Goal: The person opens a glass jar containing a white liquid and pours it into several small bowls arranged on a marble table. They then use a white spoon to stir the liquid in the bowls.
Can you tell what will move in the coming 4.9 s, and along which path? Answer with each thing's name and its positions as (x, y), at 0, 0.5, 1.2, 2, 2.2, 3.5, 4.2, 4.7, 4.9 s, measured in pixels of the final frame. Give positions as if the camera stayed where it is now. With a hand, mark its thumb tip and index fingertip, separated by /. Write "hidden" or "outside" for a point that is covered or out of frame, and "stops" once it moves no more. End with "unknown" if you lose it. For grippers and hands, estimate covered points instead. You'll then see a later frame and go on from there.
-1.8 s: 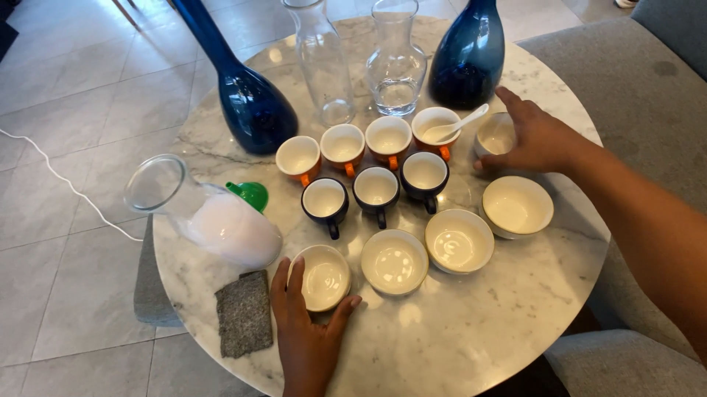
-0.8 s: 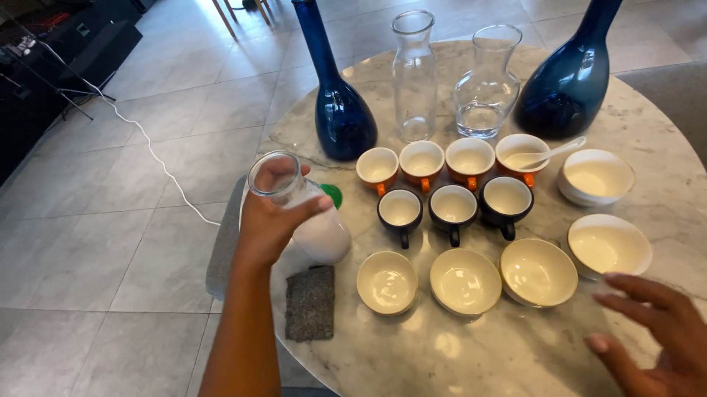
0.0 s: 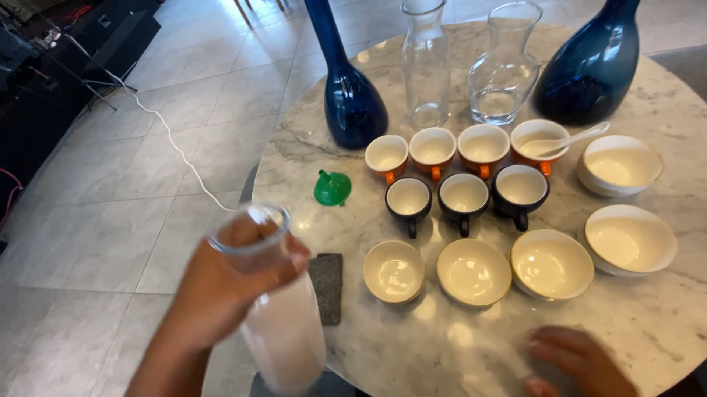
glass carafe of milky liquid: (274, 307) (323, 362) (334, 342) (319, 353) (314, 349) (311, 341) stops
left hand: (302, 265)/(296, 251) (362, 333)/(340, 328) (369, 325)/(350, 312) (370, 315)/(346, 321) (369, 313)/(352, 316) (372, 312)/(346, 298) (377, 313)/(351, 302) stops
right hand: (525, 382)/(529, 345) (331, 345)/(320, 322) (334, 382)/(318, 346) (342, 362)/(309, 335) (339, 361)/(318, 352) (334, 353)/(320, 366) (336, 352)/(316, 360) stops

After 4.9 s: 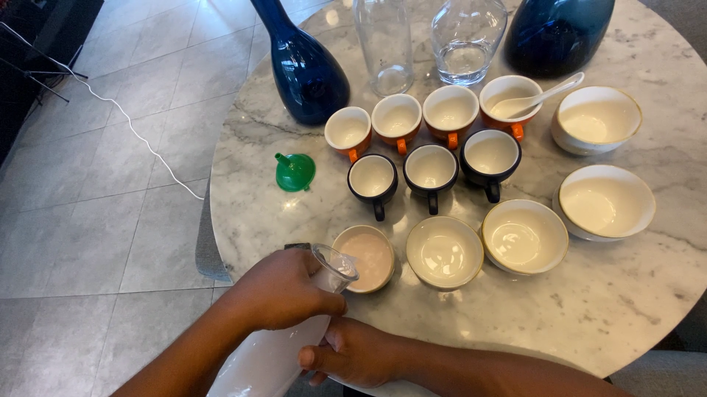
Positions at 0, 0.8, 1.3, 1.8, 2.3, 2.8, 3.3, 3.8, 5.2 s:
glass carafe of milky liquid: (279, 342) (294, 346) (325, 351) (343, 339) (345, 331) (346, 330) (346, 329) (351, 332) (441, 321)
left hand: (341, 309)/(310, 301) (353, 312)/(323, 302) (395, 317)/(362, 307) (417, 315)/(386, 298) (421, 309)/(391, 294) (422, 308)/(392, 294) (423, 306)/(393, 292) (434, 302)/(397, 291) (557, 298)/(496, 274)
right hand: (299, 354)/(284, 356) (321, 363)/(294, 333) (355, 364)/(323, 340) (368, 345)/(332, 333) (370, 341)/(333, 333) (372, 339)/(329, 327) (372, 338)/(334, 327) (379, 336)/(353, 337) (464, 350)/(422, 304)

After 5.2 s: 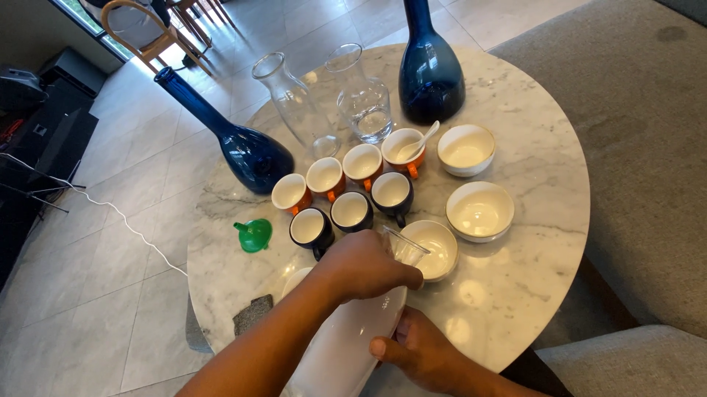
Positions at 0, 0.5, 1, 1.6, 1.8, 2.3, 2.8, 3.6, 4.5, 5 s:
glass carafe of milky liquid: (353, 323) (353, 325) (352, 324) (353, 324) (354, 323) (355, 323) (357, 325) (401, 315) (418, 284) (413, 282)
left hand: (420, 283)/(387, 277) (418, 286)/(384, 278) (420, 285)/(387, 277) (420, 285)/(387, 277) (421, 285)/(388, 276) (422, 286)/(388, 274) (424, 284)/(388, 281) (461, 267)/(422, 266) (494, 243)/(449, 239) (494, 243)/(447, 237)
right hand: (372, 342)/(355, 319) (372, 341)/(350, 324) (373, 340)/(355, 335) (375, 337)/(354, 340) (374, 337)/(356, 337) (374, 338)/(357, 342) (379, 343)/(352, 321) (418, 333)/(393, 308) (440, 297)/(410, 288) (441, 290)/(407, 290)

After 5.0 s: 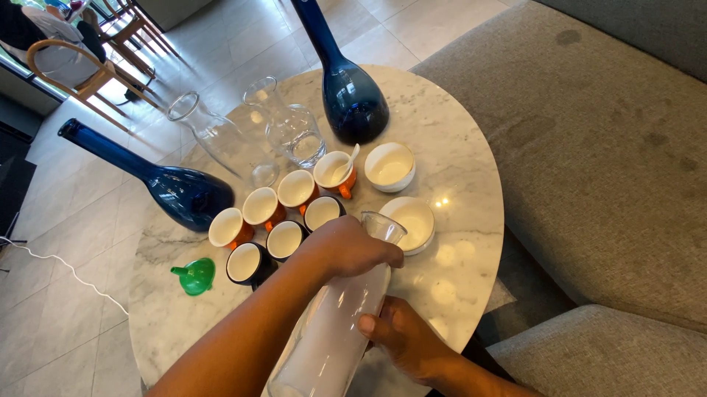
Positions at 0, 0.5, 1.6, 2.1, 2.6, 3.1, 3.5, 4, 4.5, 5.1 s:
glass carafe of milky liquid: (337, 310) (336, 309) (341, 307) (347, 305) (267, 330) (80, 388) (129, 339) (155, 315) (159, 310) (165, 307)
left hand: (404, 261)/(368, 259) (405, 261)/(369, 257) (410, 258)/(374, 258) (402, 249)/(368, 255) (249, 265)/(236, 297) (45, 342)/(28, 352) (101, 312)/(76, 321) (131, 289)/(109, 295) (137, 282)/(117, 286) (145, 276)/(125, 280)
right hand: (360, 315)/(339, 315) (359, 314)/(335, 311) (364, 313)/(343, 320) (364, 313)/(348, 299) (380, 295)/(366, 253) (425, 204)/(435, 167) (437, 195)/(434, 176) (430, 196)/(427, 181) (426, 202)/(425, 182) (410, 224)/(417, 184)

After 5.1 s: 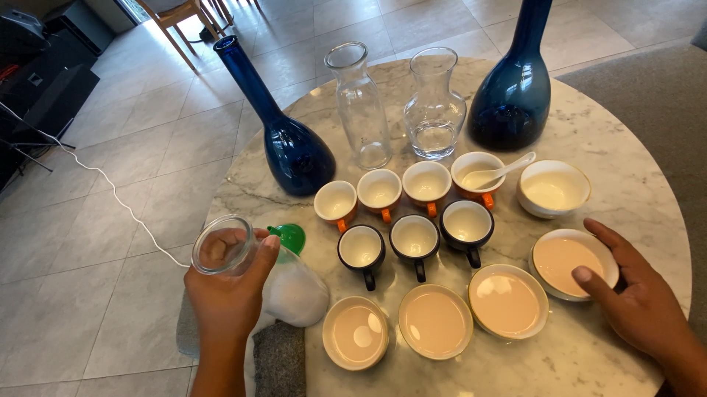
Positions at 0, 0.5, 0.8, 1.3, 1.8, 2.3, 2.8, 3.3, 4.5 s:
glass carafe of milky liquid: (274, 278) (281, 270) (285, 265) (282, 263) (286, 260) stops
left hand: (274, 241)/(252, 238) (284, 235)/(264, 233) (285, 231)/(261, 229) (286, 230)/(264, 231) (298, 230)/(265, 225) (304, 332)/(236, 310) (375, 370)/(342, 346) (421, 382)/(367, 345) (428, 360)/(421, 340)
right hand: (578, 269)/(588, 223) (570, 272)/(581, 220) (571, 271)/(581, 220) (572, 271)/(579, 219) (561, 269)/(568, 218) (579, 321)/(582, 218) (558, 314)/(591, 225) (581, 298)/(602, 227) (521, 144)/(517, 144)

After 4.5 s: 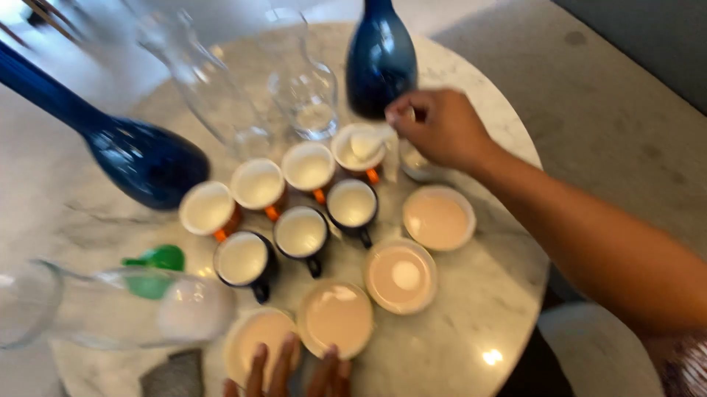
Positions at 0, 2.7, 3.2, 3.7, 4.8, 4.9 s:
white soup spoon: (383, 133) (476, 190) (476, 190) (476, 190) (493, 181) (453, 221)

